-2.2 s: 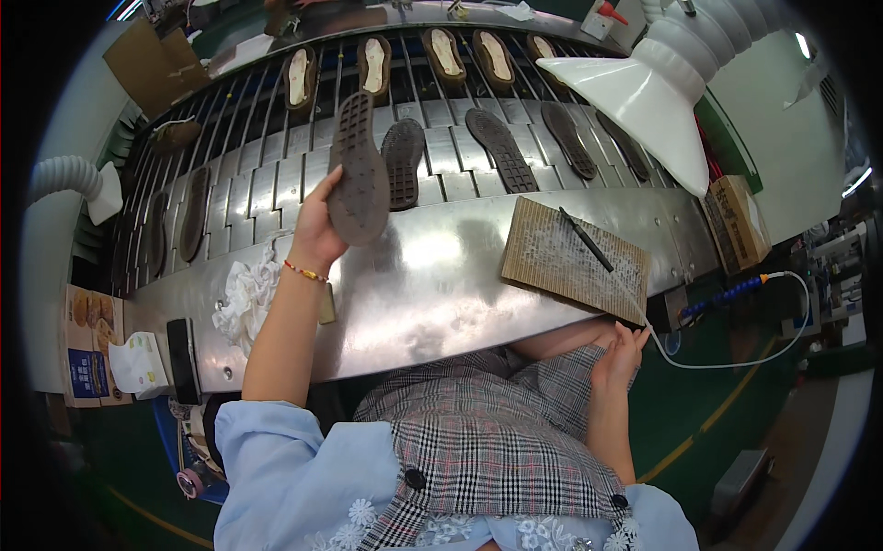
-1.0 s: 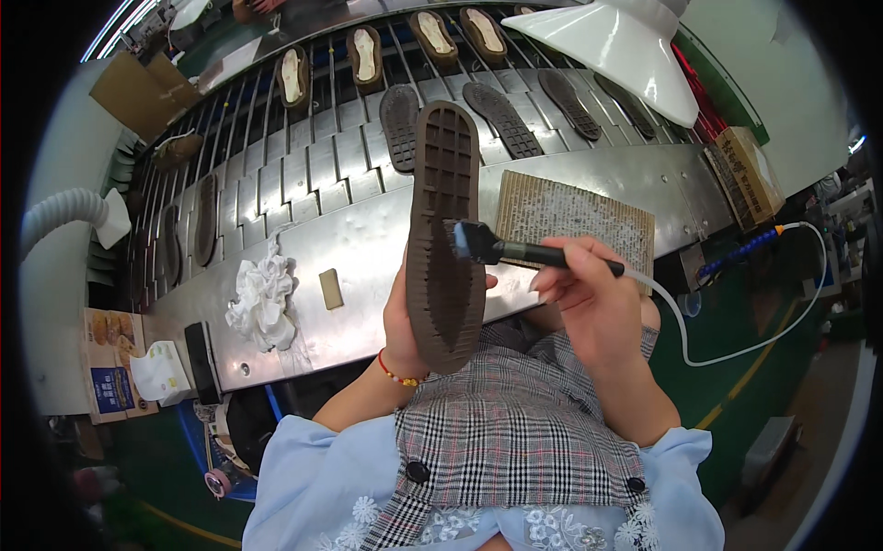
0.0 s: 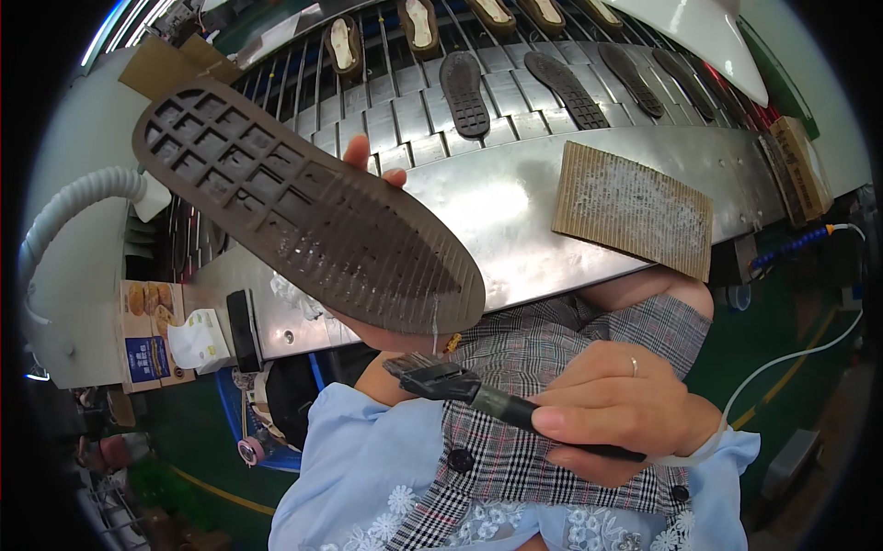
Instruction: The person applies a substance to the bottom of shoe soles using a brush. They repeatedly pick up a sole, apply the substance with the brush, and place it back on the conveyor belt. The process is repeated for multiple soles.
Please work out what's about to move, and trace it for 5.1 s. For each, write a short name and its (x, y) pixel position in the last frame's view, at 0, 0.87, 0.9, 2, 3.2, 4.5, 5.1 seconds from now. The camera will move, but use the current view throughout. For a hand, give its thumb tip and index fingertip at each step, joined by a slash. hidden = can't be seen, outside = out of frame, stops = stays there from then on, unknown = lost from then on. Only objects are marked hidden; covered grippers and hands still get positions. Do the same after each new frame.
black glue brush with tube: (506, 408) (531, 389) (536, 402) (670, 306) (500, 358) (497, 394) (532, 366)
dark brown shoe sole: (310, 218) (443, 213) (447, 216) (494, 241) (368, 191) (333, 192) (426, 196)
left hand: (286, 261)/(322, 156) (361, 175)/(448, 143) (366, 176)/(452, 147) (477, 290)/(495, 209) (399, 221)/(450, 154) (283, 202)/(312, 130) (372, 163)/(437, 117)
right hand: (543, 418)/(541, 384) (575, 419)/(548, 407) (580, 410)/(554, 394) (723, 340)/(705, 297) (511, 400)/(524, 362) (523, 417)/(514, 399) (562, 409)/(536, 392)

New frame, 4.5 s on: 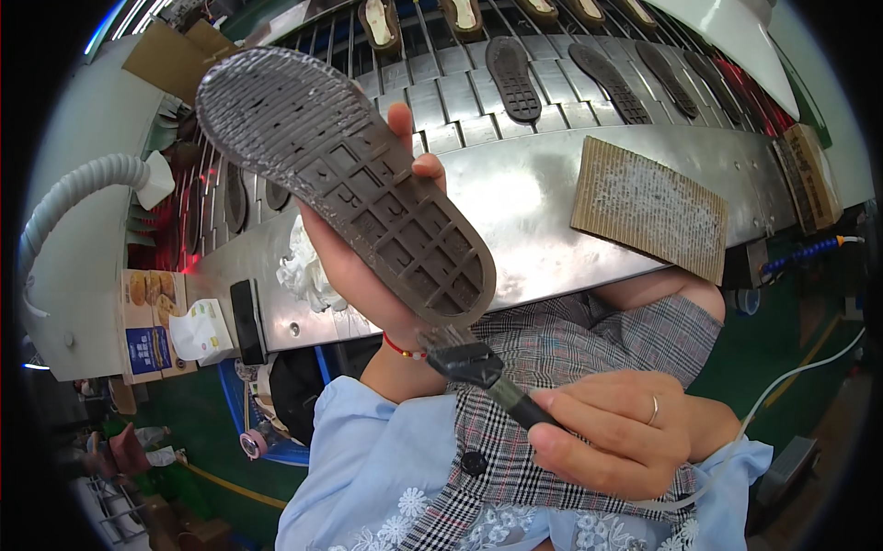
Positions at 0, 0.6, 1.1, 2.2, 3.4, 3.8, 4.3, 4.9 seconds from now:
black glue brush with tube: (517, 404) (550, 374) (590, 360) (666, 299) (669, 240) (656, 243) (674, 222) (539, 394)
dark brown shoe sole: (348, 183) (450, 190) (499, 214) (526, 235) (458, 95) stops
dark brown shoe sole: (276, 196) (276, 196) (276, 196) (276, 196) (276, 196) (254, 166) (489, 146) (464, 198)
left hand: (292, 194)/(326, 114) (393, 153)/(467, 105) (442, 152)/(535, 133) (415, 183)/(538, 189) (366, 89)/(370, 95) (306, 161)/(288, 162) (296, 143)/(338, 79) (408, 200)/(434, 119)
right hand: (550, 436)/(545, 420) (587, 426)/(567, 412) (636, 403)/(612, 400) (705, 358)/(691, 330) (691, 272)/(683, 245) (688, 266)/(678, 246) (705, 235)/(681, 216) (558, 421)/(576, 400)

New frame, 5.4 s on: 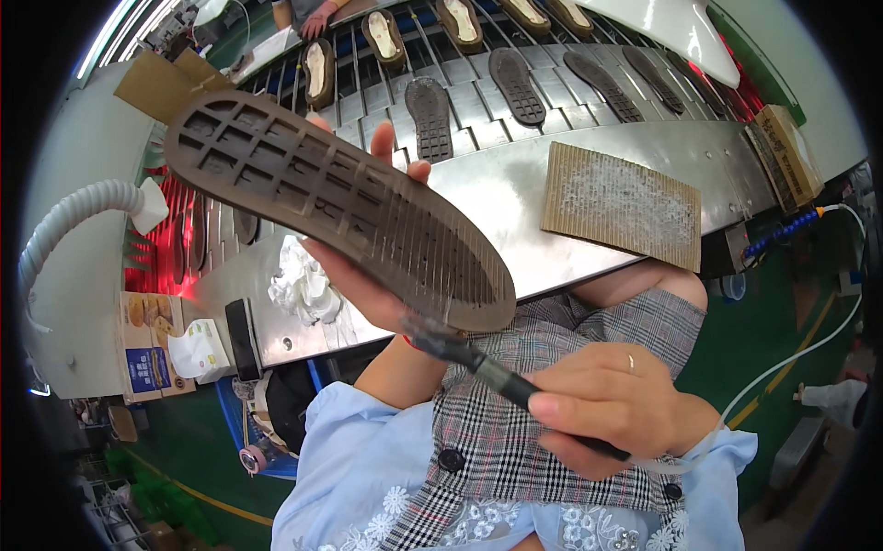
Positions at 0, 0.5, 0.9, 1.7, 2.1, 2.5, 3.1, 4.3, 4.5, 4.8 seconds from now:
black glue brush with tube: (508, 384) (510, 396) (519, 375) (565, 378) (602, 329) (657, 244) (557, 260) (491, 362) (494, 358) (492, 387)
dark brown shoe sole: (345, 207) (383, 200) (424, 213) (465, 248) (477, 250) (458, 255) (469, 220) (324, 203) (339, 196) (380, 197)
left hand: (292, 244)/(306, 147) (294, 201)/(346, 124) (361, 171)/(437, 135) (407, 182)/(483, 185) (399, 188)/(485, 187) (395, 253)/(458, 227) (440, 214)/(500, 189) (288, 219)/(326, 129) (283, 217)/(301, 144) (322, 186)/(354, 138)
right hand: (541, 403)/(544, 368) (546, 405)/(540, 371) (557, 395)/(538, 378) (615, 375)/(594, 362) (648, 354)/(629, 332) (734, 278)/(696, 234) (596, 268)/(572, 248) (523, 405)/(515, 379) (528, 405)/(515, 381) (530, 412)/(513, 395)

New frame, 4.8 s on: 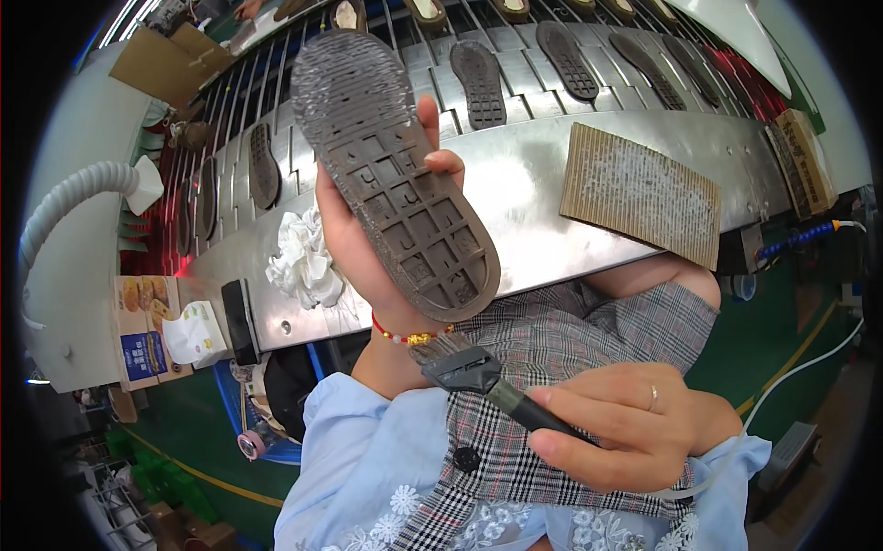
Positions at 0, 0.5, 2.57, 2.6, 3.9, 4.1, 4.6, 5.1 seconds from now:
black glue brush with tube: (517, 405) (554, 395) (692, 239) (694, 240) (582, 217) (529, 322) (492, 381) (492, 375)
dark brown shoe sole: (393, 176) (456, 188) (508, 220) (496, 207) (369, 101) stops
dark brown shoe sole: (263, 165) (263, 165) (263, 165) (263, 165) (465, 181) (465, 170) (367, 172) (392, 182)
left hand: (323, 160)/(362, 104) (399, 140)/(458, 100) (406, 166)/(516, 158) (393, 151)/(500, 139) (413, 159)/(454, 110) (416, 172)/(420, 114) (309, 189)/(303, 130) (315, 159)/(369, 93)
right hand: (557, 432)/(542, 417) (588, 434)/(567, 423) (735, 281)/(718, 245) (741, 275)/(722, 239) (646, 226)/(610, 205) (555, 355)/(561, 307) (542, 393)/(536, 361) (543, 374)/(529, 346)

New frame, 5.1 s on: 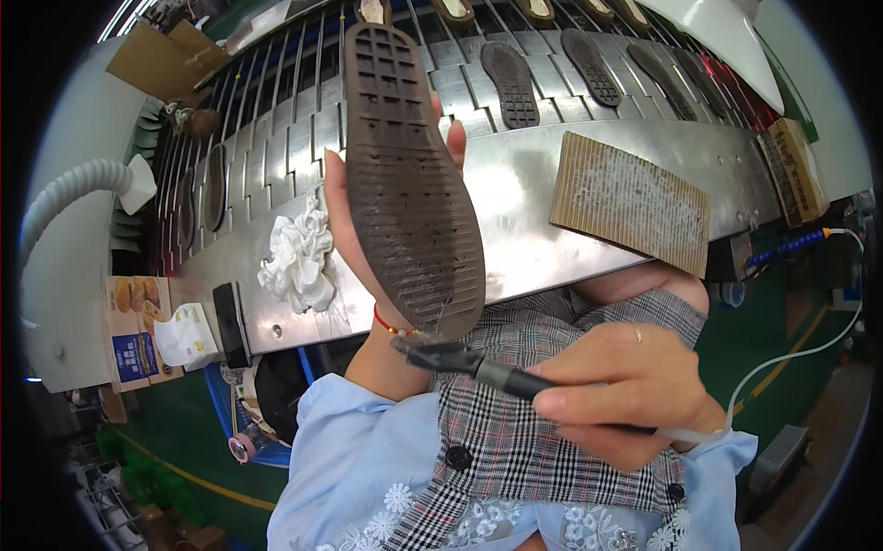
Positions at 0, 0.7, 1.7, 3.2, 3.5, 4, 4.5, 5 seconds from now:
black glue brush with tube: (513, 382) (533, 395) (653, 236) (526, 330) (523, 315) (513, 348) (535, 374) (583, 370)
dark brown shoe sole: (408, 186) (456, 224) (466, 214) (363, 168) (341, 169) (381, 176) (449, 190) (486, 215)
left hand: (326, 159)/(385, 94) (430, 169)/(496, 147) (446, 228)/(498, 183) (348, 196)/(402, 116) (317, 191)/(363, 108) (328, 162)/(372, 114) (402, 152)/(470, 118) (442, 157)/(523, 145)
right hand: (561, 380)/(553, 352) (586, 409)/(564, 401) (724, 290)/(696, 238) (554, 380)/(552, 338) (553, 365)/(549, 330) (551, 382)/(538, 354) (583, 397)/(559, 381) (629, 386)/(611, 386)

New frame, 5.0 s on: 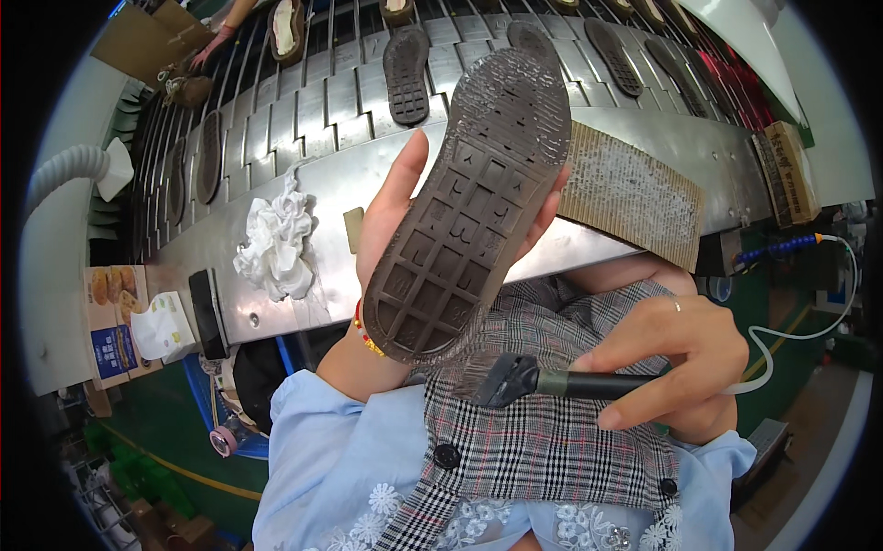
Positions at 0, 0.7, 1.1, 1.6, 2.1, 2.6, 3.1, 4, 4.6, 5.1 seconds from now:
black glue brush with tube: (577, 386) (631, 342) (660, 330) (683, 268) (492, 370) (481, 379) (565, 333) (625, 229) (560, 266) (498, 360)
dark brown shoe sole: (473, 207) (493, 227) (498, 227) (485, 198) (361, 153) (277, 180) (359, 137) (317, 105) (317, 105) hidden
dark brown shoe sole: (208, 157) (208, 157) (208, 157) (208, 157) (208, 157) (208, 157) (208, 157) (225, 102) (440, 168) (346, 145)
left hand: (426, 138)/(519, 127) (399, 165)/(516, 179) (374, 173)/(503, 182) (412, 181)/(506, 167) (336, 201)/(396, 128) (292, 226)/(287, 143) (318, 130)/(356, 95) (222, 108)/(228, 104) (390, 170)/(419, 118) (315, 175)/(359, 101)
right hand: (624, 405)/(607, 406) (679, 383)/(655, 365) (705, 378)/(687, 358) (731, 323)/(712, 283) (514, 415)/(534, 386) (507, 450)/(518, 422) (588, 396)/(594, 342) (663, 253)/(649, 229) (604, 290)/(593, 251) (520, 396)/(533, 367)

